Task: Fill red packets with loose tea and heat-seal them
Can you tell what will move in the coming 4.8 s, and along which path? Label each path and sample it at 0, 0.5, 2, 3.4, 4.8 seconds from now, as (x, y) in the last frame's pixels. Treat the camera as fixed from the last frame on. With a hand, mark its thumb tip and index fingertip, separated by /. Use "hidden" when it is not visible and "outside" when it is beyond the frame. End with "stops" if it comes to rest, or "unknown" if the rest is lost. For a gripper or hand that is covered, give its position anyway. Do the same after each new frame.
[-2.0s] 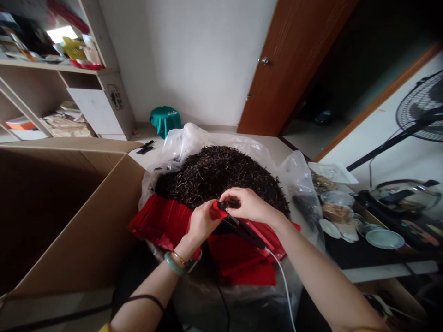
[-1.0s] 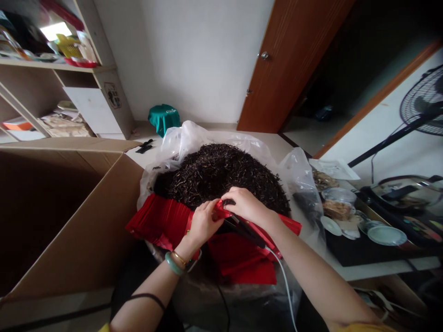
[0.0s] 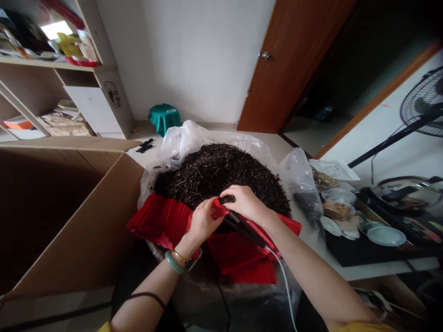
right hand: (225, 203)/(218, 198) (227, 191)/(224, 188) (229, 197)/(227, 199) (226, 206)/(224, 208) (228, 200)/(234, 210)

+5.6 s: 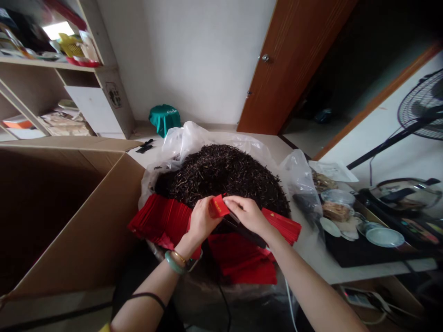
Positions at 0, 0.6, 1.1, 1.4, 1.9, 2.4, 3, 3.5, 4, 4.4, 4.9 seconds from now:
right hand: (226, 200)/(220, 203) (234, 206)/(229, 199) (232, 207)/(229, 204) (234, 207)/(230, 205) (240, 193)/(235, 191) (234, 190)/(234, 190) (225, 191)/(224, 193) (232, 193)/(227, 190) (234, 206)/(229, 205) (236, 192)/(232, 186) (228, 198)/(225, 193)

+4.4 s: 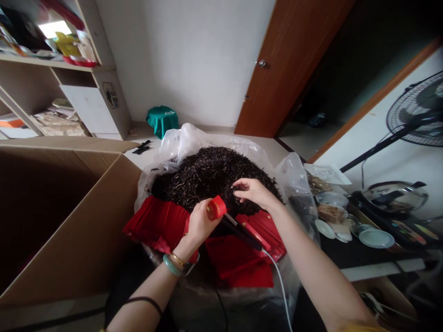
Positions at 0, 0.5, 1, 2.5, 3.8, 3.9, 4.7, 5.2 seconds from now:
red tea packet with gold label: (217, 208) (216, 209) (218, 210) (220, 211) (222, 211) (223, 211) (219, 217) (220, 217)
right hand: (233, 194)/(229, 189) (226, 201)/(222, 195) (225, 202)/(218, 200) (227, 201)/(225, 201) (227, 207)/(228, 211) (227, 208)/(225, 205) (224, 209)/(220, 211) (225, 210)/(225, 208)

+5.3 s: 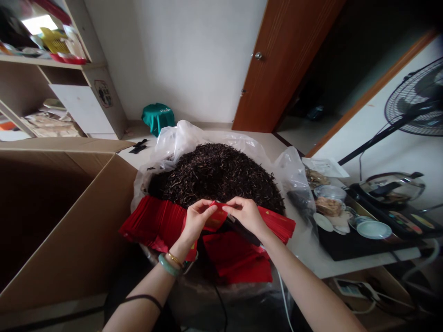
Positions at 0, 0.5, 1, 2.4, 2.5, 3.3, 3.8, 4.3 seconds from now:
left hand: (217, 206)/(215, 206) (217, 206)/(214, 204) (221, 211)/(215, 198) (221, 218)/(214, 200) (220, 217)/(214, 200) (219, 210)/(217, 208) (217, 209)/(218, 211) (227, 225)/(220, 195)
right hand: (223, 207)/(223, 208) (222, 208)/(223, 210) (225, 204)/(225, 207) (226, 201)/(219, 199) (225, 203)/(216, 194) (222, 210)/(219, 211) stops

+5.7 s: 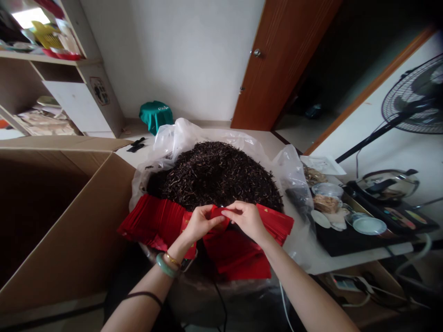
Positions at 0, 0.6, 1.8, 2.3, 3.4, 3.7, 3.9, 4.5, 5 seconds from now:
red tea packet with gold label: (217, 219) (214, 214) (200, 207) (202, 209) (210, 215) (216, 228) (218, 236) stops
black handheld heat sealer with white cord: (240, 228) (240, 228) (240, 228) (240, 225) (253, 208) (247, 215) (243, 220) stops
left hand: (227, 218)/(222, 218) (224, 214)/(218, 208) (208, 202)/(200, 199) (211, 205)/(203, 200) (220, 214)/(213, 207) (229, 230)/(223, 221) (231, 237)/(229, 227) (232, 238)/(230, 232) (235, 243)/(228, 238)
right hand: (222, 210)/(223, 213) (235, 202)/(229, 201) (246, 220)/(249, 212) (239, 221)/(238, 211) (253, 198)/(243, 211) unknown

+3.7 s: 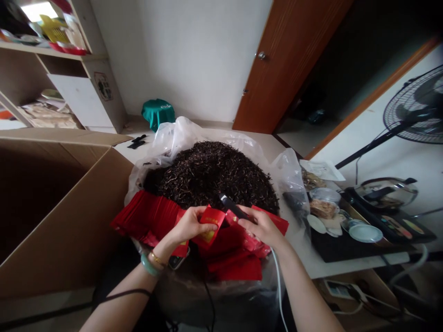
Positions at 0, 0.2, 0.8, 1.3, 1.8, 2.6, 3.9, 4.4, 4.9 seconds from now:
red tea packet with gold label: (209, 227) (210, 235) (211, 238) (211, 236) (211, 236) (212, 236) (206, 227) (135, 192) (69, 191)
black handheld heat sealer with white cord: (238, 215) (233, 220) (231, 222) (232, 220) (230, 221) (230, 221) (232, 215) (231, 230) (226, 231)
left hand: (221, 229)/(216, 221) (223, 236)/(222, 227) (224, 237)/(223, 232) (227, 243)/(221, 237) (227, 241)/(226, 232) (228, 243)/(229, 227) (219, 214)/(213, 215) (105, 184)/(116, 191) (51, 201)/(80, 183)

